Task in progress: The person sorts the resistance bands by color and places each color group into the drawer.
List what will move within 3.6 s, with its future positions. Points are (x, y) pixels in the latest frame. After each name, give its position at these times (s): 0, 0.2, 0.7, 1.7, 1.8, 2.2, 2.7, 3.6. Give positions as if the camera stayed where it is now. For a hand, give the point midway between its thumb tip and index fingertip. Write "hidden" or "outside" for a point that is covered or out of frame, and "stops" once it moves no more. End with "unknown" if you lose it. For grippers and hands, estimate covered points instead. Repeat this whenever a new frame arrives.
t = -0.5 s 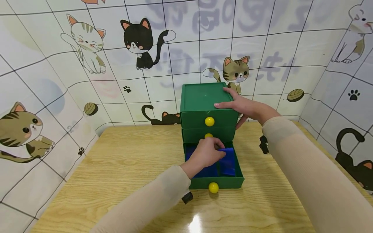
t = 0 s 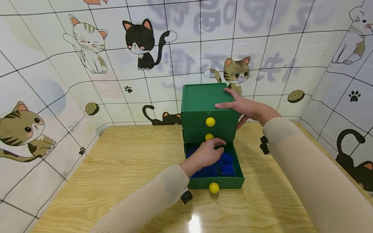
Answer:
green drawer with yellow knob: (214, 177) (214, 177) (214, 177) (214, 177) (214, 177) (214, 177) (214, 176) (210, 149)
left hand: (228, 146) (228, 142) (233, 158) (234, 157) (234, 161) (228, 186) (217, 193) (212, 156)

